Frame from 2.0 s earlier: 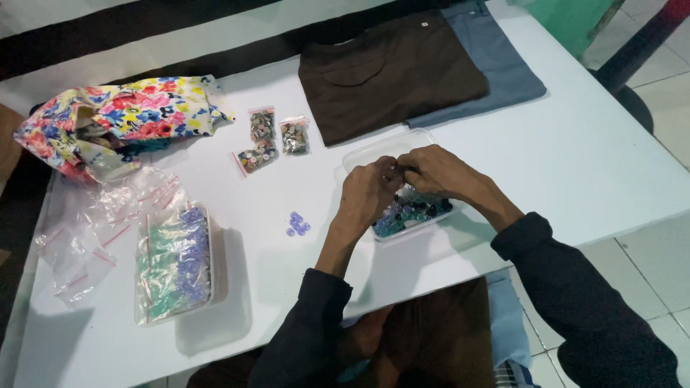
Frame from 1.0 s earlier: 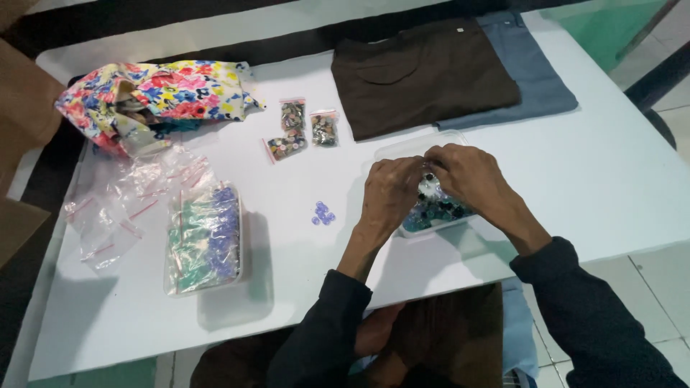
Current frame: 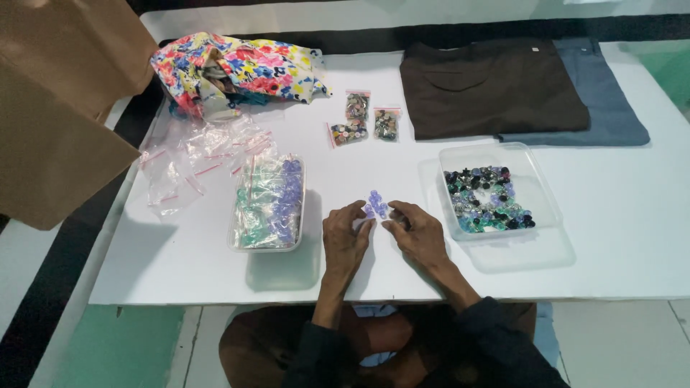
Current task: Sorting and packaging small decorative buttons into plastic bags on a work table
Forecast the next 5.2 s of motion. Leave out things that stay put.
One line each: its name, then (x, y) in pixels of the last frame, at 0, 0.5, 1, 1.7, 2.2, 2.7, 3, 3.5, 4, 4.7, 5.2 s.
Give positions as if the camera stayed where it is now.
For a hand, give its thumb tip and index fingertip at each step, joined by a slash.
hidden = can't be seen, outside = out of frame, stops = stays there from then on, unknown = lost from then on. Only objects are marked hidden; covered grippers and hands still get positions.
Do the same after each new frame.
small clear zip bag with red seal: (179, 189) (179, 189) (179, 189) (179, 189) (179, 189) (179, 189) (179, 189) (179, 189) (162, 194) (129, 207) (204, 174)
left hand: (373, 222)/(366, 204) (374, 219)/(366, 201) (374, 220)/(370, 195) (374, 220)/(372, 198) (370, 219)/(365, 198) (368, 228)/(361, 205) (353, 246)/(350, 229) (196, 240)/(192, 227) (177, 225)/(169, 205) (104, 218)/(90, 217) (150, 181)/(150, 186)
right hand: (386, 220)/(392, 204) (384, 218)/(386, 201) (381, 217)/(382, 189) (378, 222)/(377, 188) (384, 220)/(385, 197) (381, 217)/(388, 194) (385, 216)/(382, 202) (217, 209)/(198, 195) (173, 220)/(168, 208) (141, 205)/(134, 202) (201, 174)/(206, 162)

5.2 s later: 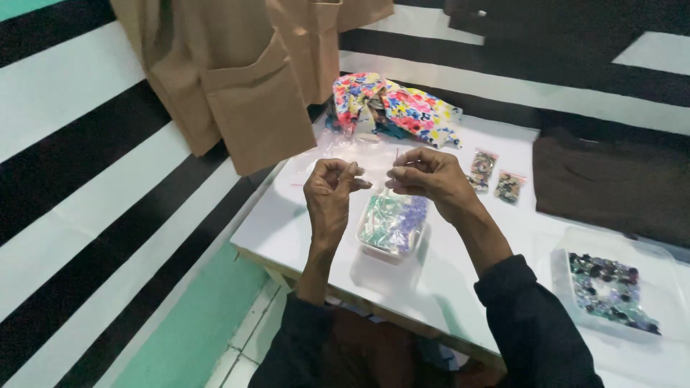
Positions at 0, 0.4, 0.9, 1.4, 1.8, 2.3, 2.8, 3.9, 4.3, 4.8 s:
small clear zip bag with red seal: (376, 172) (473, 191) (510, 219) (508, 233) (506, 232) (508, 240) (509, 250) (494, 269) (491, 264) (467, 255)
left hand: (355, 163)/(350, 167) (455, 183)/(448, 186) (531, 219)/(522, 216) (517, 232)/(519, 221) (522, 235)/(510, 231) (511, 232)/(509, 236) (515, 246)/(524, 228) (493, 272)/(491, 268) (490, 264)/(487, 261) (467, 245)/(466, 241)
right hand: (394, 169)/(395, 163) (496, 188)/(498, 188) (525, 229)/(517, 225) (524, 234)/(520, 232) (528, 239)/(539, 228) (528, 244)/(529, 242) (536, 261)/(525, 256) (514, 273)/(510, 266) (506, 265)/(504, 253) (502, 264)/(498, 248)

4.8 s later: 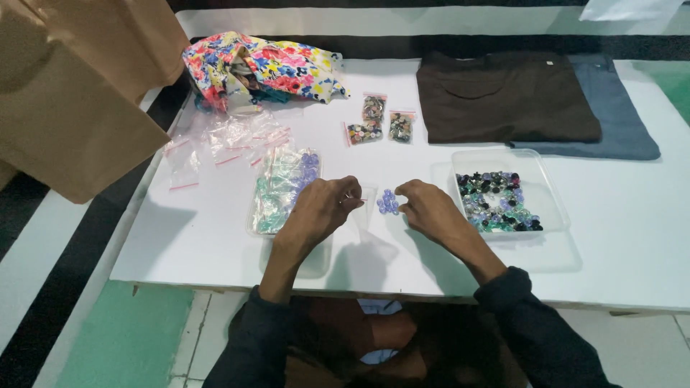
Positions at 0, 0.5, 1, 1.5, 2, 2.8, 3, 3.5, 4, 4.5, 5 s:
bunch of translucent purple buttons: (388, 203) (388, 203) (388, 203) (388, 203) (386, 203) (386, 206) (386, 206) (381, 208) (378, 207) (363, 220) (365, 224)
left hand: (358, 203)/(357, 199) (362, 200)/(361, 196) (364, 206)/(365, 201) (370, 207)/(370, 201) (356, 203)/(356, 200) (373, 203)/(371, 198) (361, 202)/(360, 199) (361, 202)/(361, 199) (359, 202)/(356, 200) (364, 203)/(363, 201) (365, 204)/(363, 201)
right hand: (403, 207)/(396, 192) (406, 211)/(398, 205) (399, 196)/(398, 184) (384, 194)/(377, 183) (391, 204)/(385, 195) (383, 191)/(377, 178) (397, 187)/(392, 178) (387, 208)/(383, 201) (387, 204)/(379, 201) (389, 189)/(387, 177) (373, 194)/(369, 181)

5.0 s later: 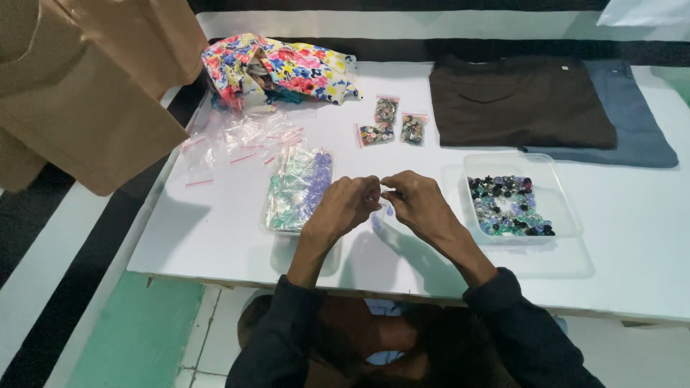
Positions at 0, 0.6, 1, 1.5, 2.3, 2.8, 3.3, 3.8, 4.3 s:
small clear zip bag with red seal: (378, 211) (366, 208) (374, 208) (373, 206) (376, 208) (377, 206) (356, 192) (346, 199) (361, 199)
bunch of translucent purple buttons: (376, 223) (363, 219) (372, 219) (371, 217) (375, 220) (376, 217) (354, 203) (343, 210) (361, 209)
left hand: (377, 204)/(375, 201) (361, 202)/(361, 200) (370, 203)/(370, 199) (371, 202)/(369, 198) (374, 201)/(374, 197) (374, 201)/(375, 198) (350, 185)/(349, 184) (341, 194)/(339, 193) (359, 195)/(357, 192)
right hand: (385, 194)/(381, 181) (380, 198)/(382, 186) (400, 222)/(392, 219) (410, 225)/(397, 214) (387, 186)/(380, 179) (392, 183)/(382, 175) (365, 195)/(365, 187) (351, 195)/(353, 189) (368, 180)/(365, 172)

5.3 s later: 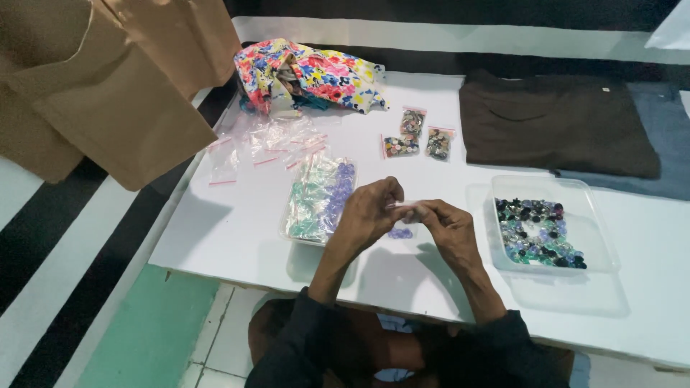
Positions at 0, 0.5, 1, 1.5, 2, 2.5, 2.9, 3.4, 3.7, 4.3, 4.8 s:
small clear zip bag with red seal: (402, 219) (411, 222) (384, 197) (322, 204) stops
bunch of translucent purple buttons: (400, 233) (409, 231) (388, 214) (335, 207) stops
left hand: (410, 213)/(401, 201) (411, 214)/(411, 211) (373, 183)/(368, 180) (304, 196)/(297, 191) (303, 205)/(304, 188) (300, 200)/(303, 185) (293, 198)/(292, 184) (431, 216)/(436, 207) (512, 222)/(527, 215) (511, 220)/(516, 222) (513, 217)/(518, 215)
right hand: (414, 206)/(406, 207) (420, 206)/(413, 211) (393, 206)/(392, 196) (338, 202)/(339, 188) (326, 223)/(327, 211) (327, 223)/(330, 207) (328, 226)/(335, 202) (483, 208)/(483, 200) (564, 228)/(556, 221) (550, 228)/(544, 219) (540, 225)/(542, 225)

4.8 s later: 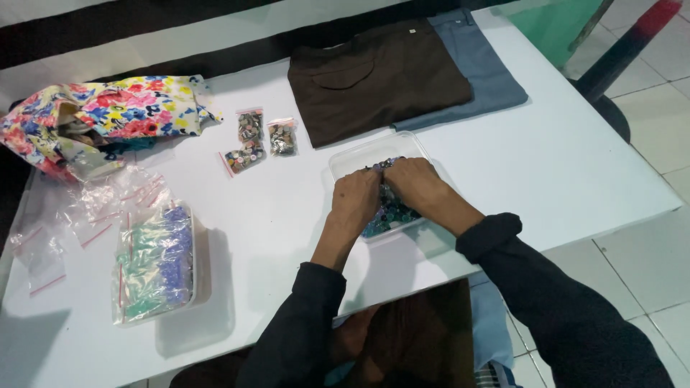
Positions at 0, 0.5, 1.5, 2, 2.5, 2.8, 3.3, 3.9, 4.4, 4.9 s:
left hand: (367, 188)/(373, 183) (371, 183)/(375, 180) (357, 154)/(362, 147) (361, 155)/(364, 142) (363, 167)/(369, 166) (356, 171)/(366, 163) (361, 187)/(364, 191) (373, 175)/(381, 169) (377, 180)/(383, 167) (376, 173)/(382, 165)
right hand: (397, 183)/(398, 182) (410, 173)/(407, 177) (380, 198)/(378, 194) (383, 182)/(376, 174) (386, 195)/(381, 188) (382, 200)/(378, 199) (393, 185)/(387, 176) (390, 172)/(385, 164) (388, 156)/(379, 166) (384, 173)/(371, 164)

